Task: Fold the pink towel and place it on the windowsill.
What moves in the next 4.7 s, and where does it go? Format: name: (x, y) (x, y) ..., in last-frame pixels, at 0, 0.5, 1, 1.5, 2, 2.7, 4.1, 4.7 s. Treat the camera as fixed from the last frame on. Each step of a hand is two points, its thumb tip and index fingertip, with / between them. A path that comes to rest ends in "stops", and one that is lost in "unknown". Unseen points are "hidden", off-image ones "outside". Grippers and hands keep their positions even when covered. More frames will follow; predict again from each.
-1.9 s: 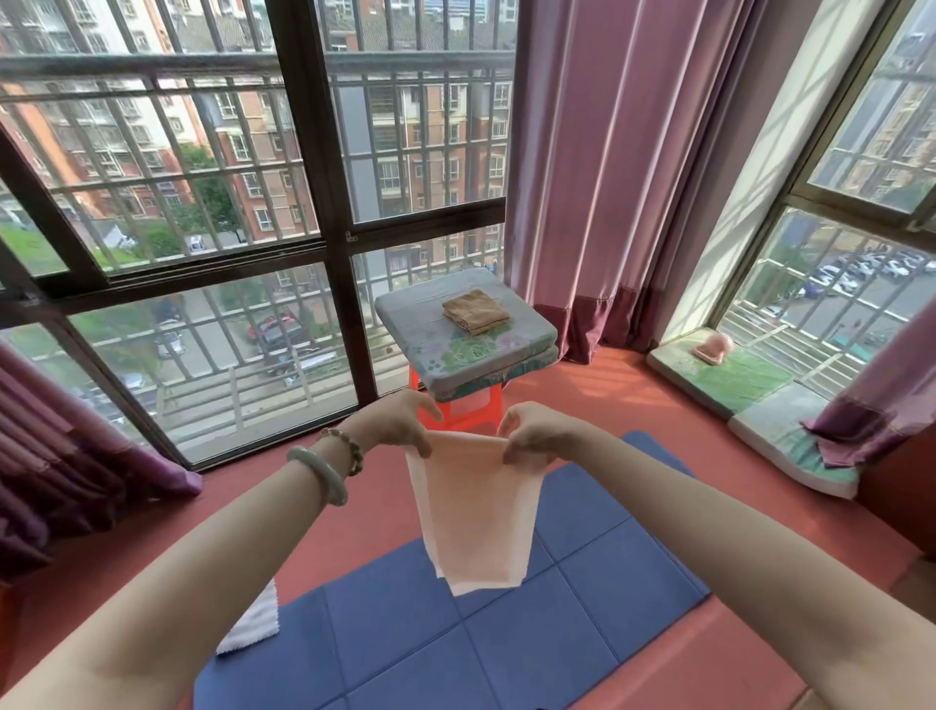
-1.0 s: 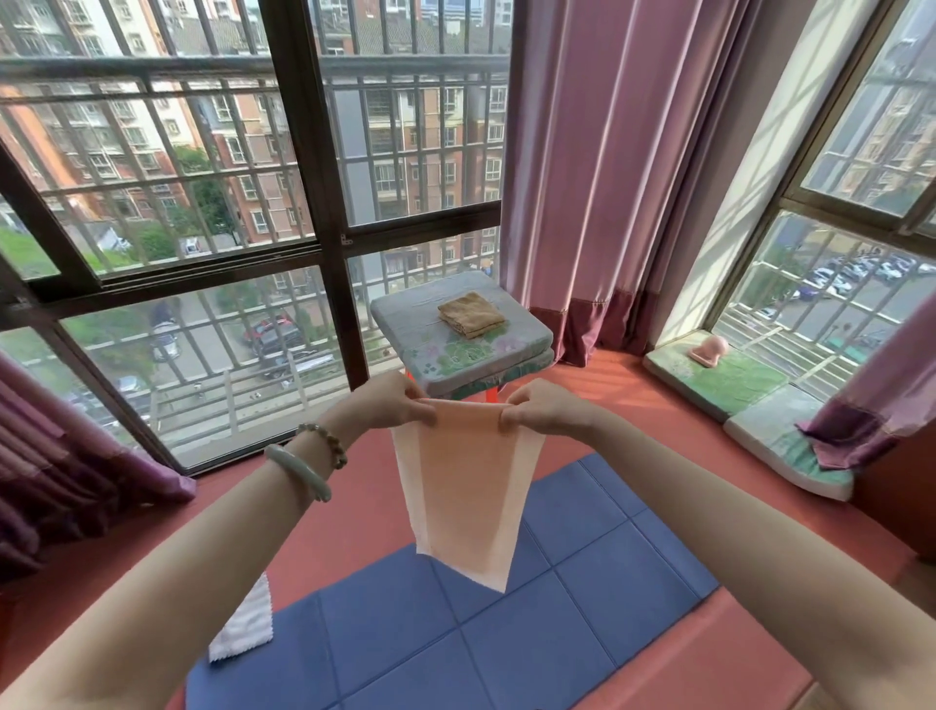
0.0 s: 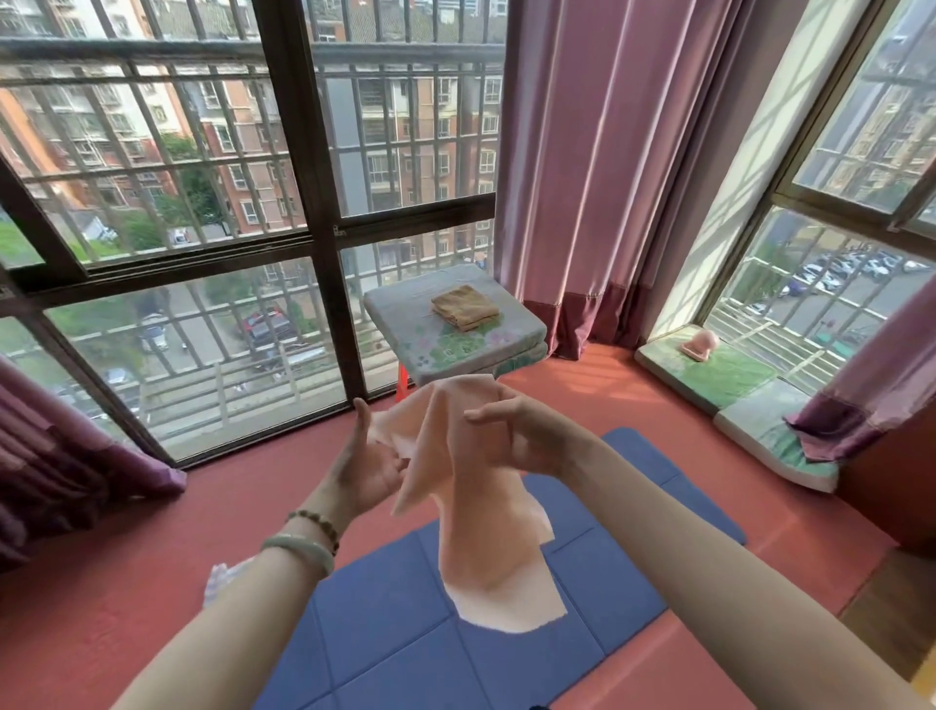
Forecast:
pink towel: (475, 495) (471, 494) (466, 447) (437, 465) (450, 486) (474, 473) (900, 425) (897, 350)
left hand: (366, 387)/(419, 402) (381, 432)/(449, 476) (431, 425)/(392, 371) (437, 410)/(430, 407) (408, 407)/(383, 390) (448, 441)/(489, 447) (911, 391)/(899, 390) (873, 334)/(876, 328)
right hand: (460, 422)/(445, 389) (482, 413)/(472, 381) (485, 402)/(466, 383) (485, 416)/(507, 377) (456, 414)/(457, 420) (507, 426)/(512, 436) outside outside

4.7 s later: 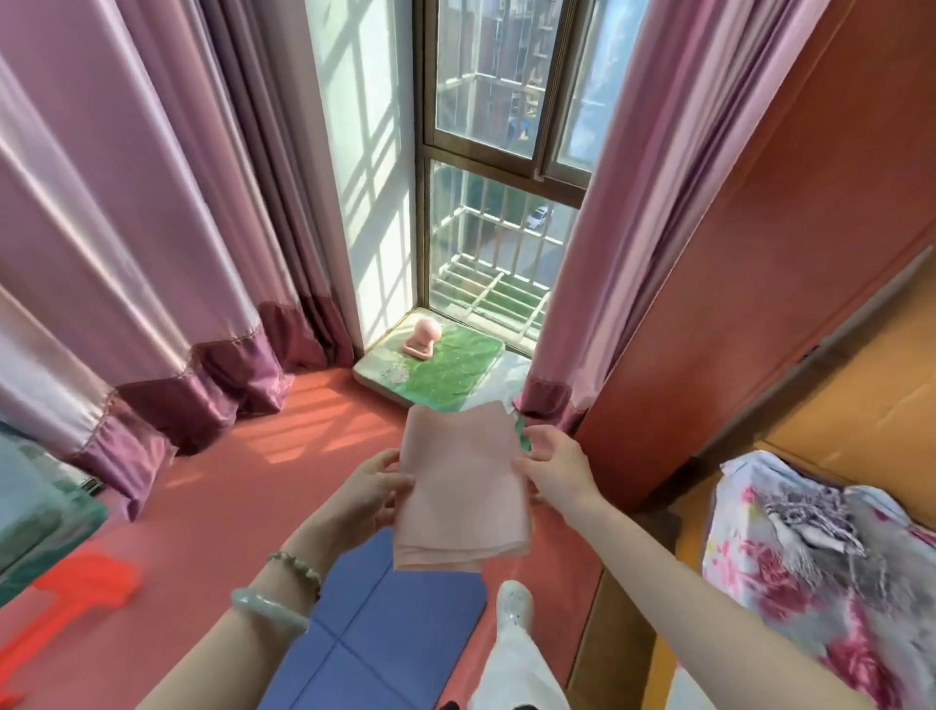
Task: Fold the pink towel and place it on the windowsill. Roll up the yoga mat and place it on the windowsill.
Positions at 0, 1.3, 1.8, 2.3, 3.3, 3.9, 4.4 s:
pink towel: (462, 487) (428, 227) (435, 262) (401, 344) stops
left hand: (415, 483)/(426, 458) (402, 224)/(408, 218) (413, 258)/(418, 254) (382, 340)/(383, 338) (384, 336)/(381, 335) (420, 159)/(419, 149) (470, 104)/(484, 80)
right hand: (516, 463)/(519, 433) (454, 218)/(457, 210) (455, 256)/(460, 253) (417, 346)/(418, 341) (410, 326)/(413, 324) (444, 170)/(453, 148) (504, 126)/(529, 92)

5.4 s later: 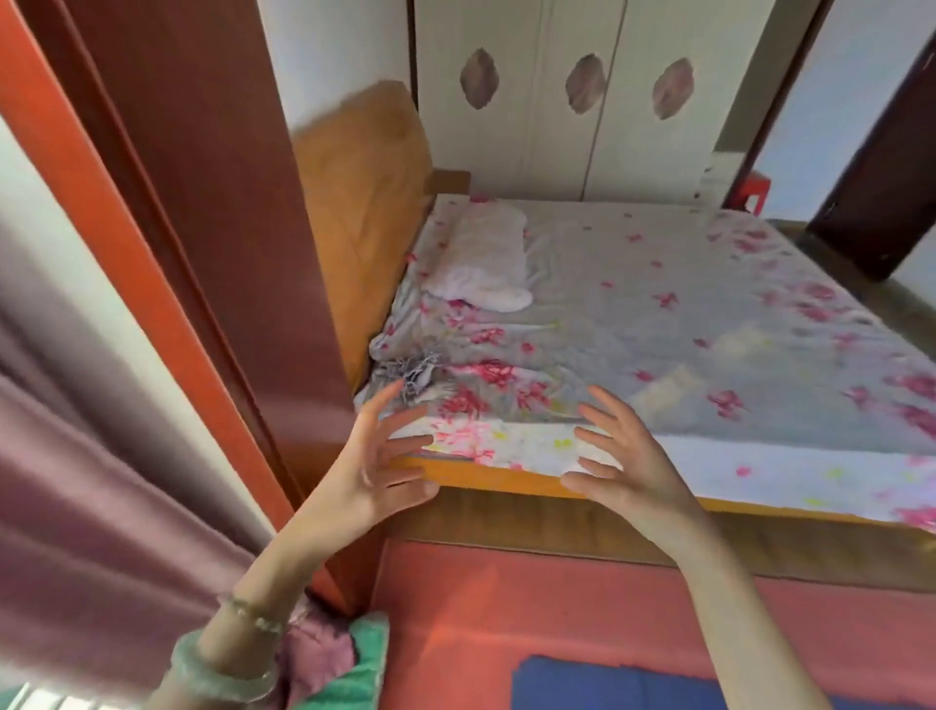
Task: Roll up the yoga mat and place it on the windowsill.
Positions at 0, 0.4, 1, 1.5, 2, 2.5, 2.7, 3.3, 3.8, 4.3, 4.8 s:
left hand: (447, 484)/(406, 381) (643, 399)/(629, 322) (836, 302)/(858, 264) outside outside outside outside outside outside outside unknown
right hand: (558, 478)/(582, 387) (744, 437)/(787, 366) (920, 369)/outside outside outside outside outside outside outside outside unknown

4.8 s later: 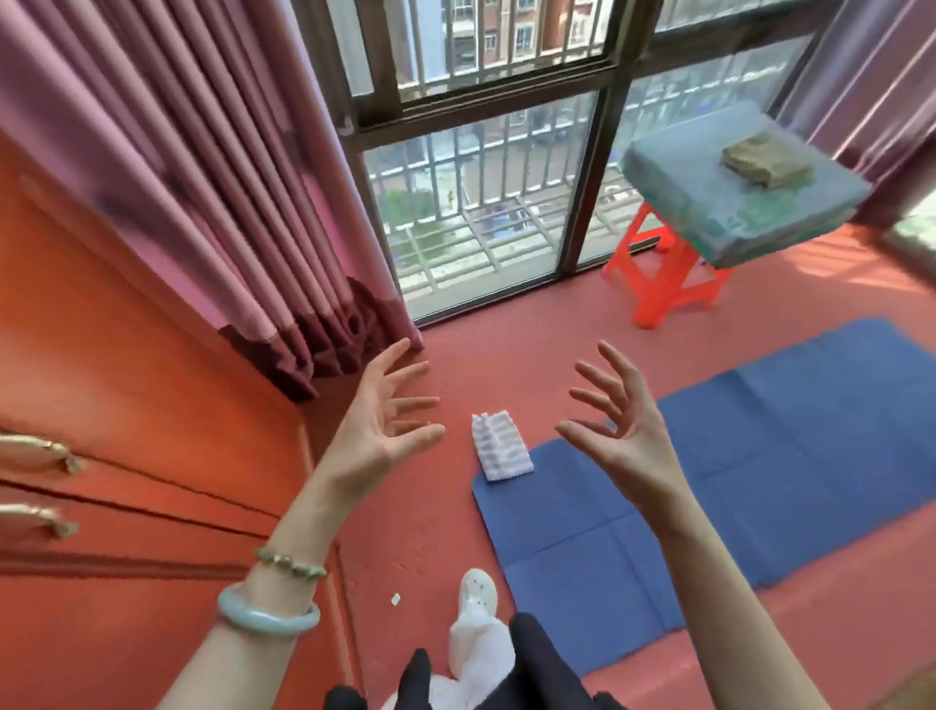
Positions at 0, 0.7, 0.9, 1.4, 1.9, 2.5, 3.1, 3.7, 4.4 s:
white and lilac striped cloth: (502, 445) (502, 445) (502, 445) (502, 445) (502, 445) (502, 445) (499, 451) (475, 412) (470, 408)
left hand: (447, 431)/(413, 340) (550, 321)/(573, 269) (562, 344)/(588, 301) (577, 409)/(595, 380) (574, 458)/(590, 435) (543, 464)/(557, 442) (484, 461)/(500, 447) (464, 409)/(473, 406) (517, 492)/(529, 490)
right hand: (554, 425)/(597, 343) (633, 396)/(699, 365) (620, 413)/(680, 395) (613, 461)/(655, 451) (597, 491)/(629, 481) (561, 488)/(579, 472) (519, 480)/(519, 462) (500, 435)/(498, 424) (540, 530)/(541, 517)

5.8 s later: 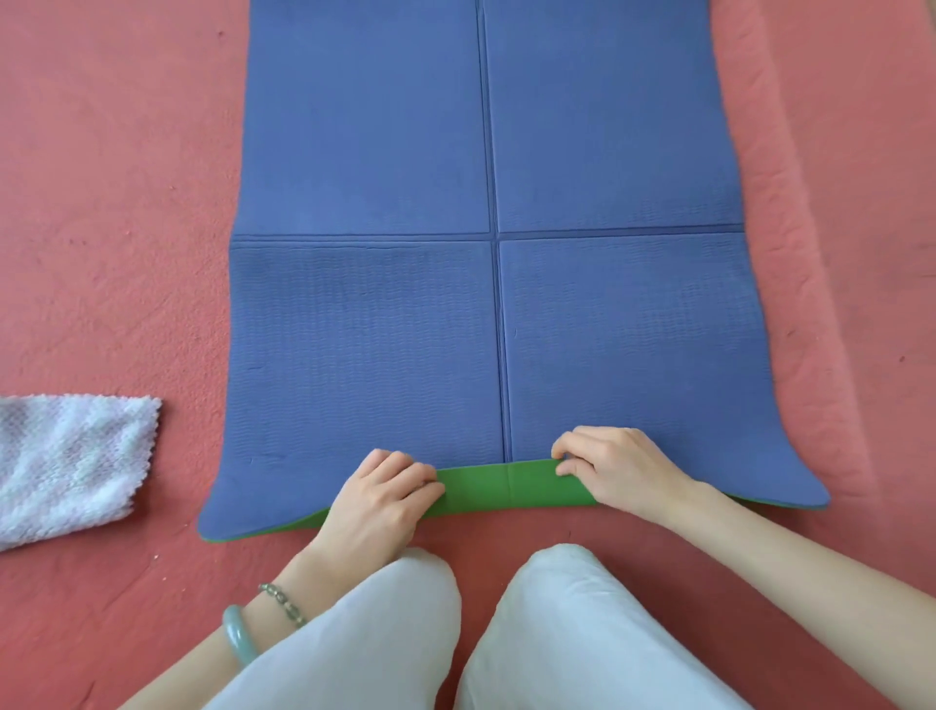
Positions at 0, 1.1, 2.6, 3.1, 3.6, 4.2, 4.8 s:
left hand: (415, 483)/(437, 484) (399, 520)/(404, 468) (367, 447)/(367, 426) (364, 447)/(371, 441) (369, 466)/(362, 434) (354, 446)/(358, 420) (371, 486)/(358, 427)
right hand: (559, 462)/(563, 463) (582, 489)/(594, 453) (600, 438)/(630, 425) (607, 433)/(609, 432) (613, 456)/(619, 424) (597, 436)/(610, 419) (595, 483)/(625, 408)

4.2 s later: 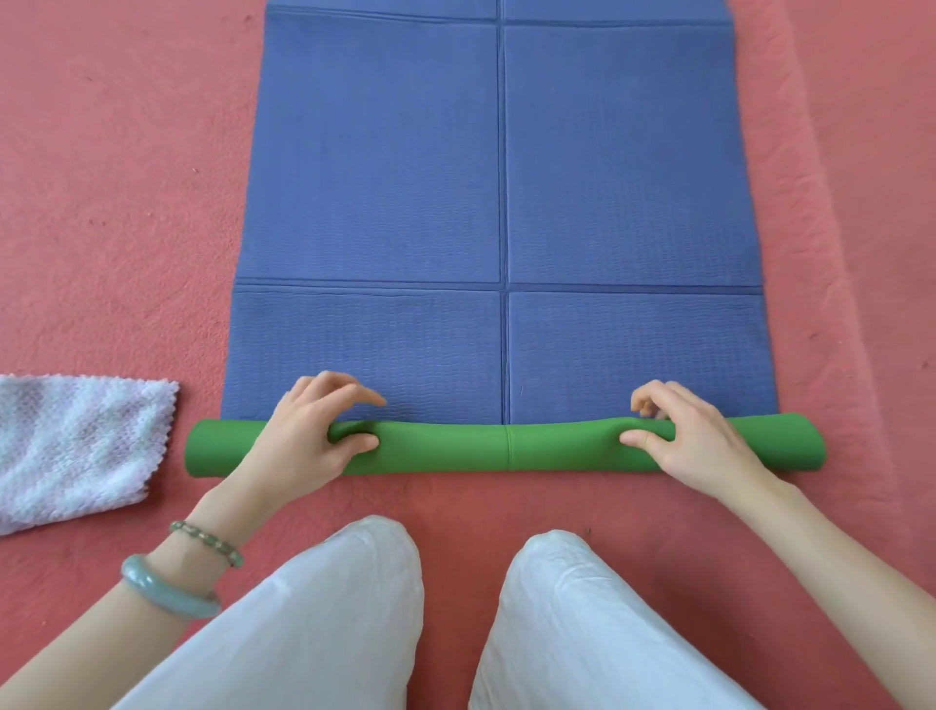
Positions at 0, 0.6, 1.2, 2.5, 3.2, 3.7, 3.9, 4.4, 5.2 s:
blue and green yoga mat: (505, 256) (504, 255) (504, 225) (486, 248) (485, 247) (487, 230) (485, 219) (486, 205) (487, 205)
left hand: (377, 435)/(380, 410) (392, 476)/(380, 417) (388, 408)/(380, 369) (365, 448)/(357, 416) (378, 457)/(353, 414) (384, 425)/(362, 377) (381, 405)/(375, 354) (388, 395)/(372, 339) (398, 375)/(364, 339)
right hand: (620, 434)/(634, 417) (618, 480)/(647, 406) (616, 426)/(630, 387) (595, 439)/(591, 407) (606, 435)/(603, 397) (585, 434)/(593, 357) (589, 412)/(597, 357) (581, 384)/(584, 334) (638, 402)/(604, 333)

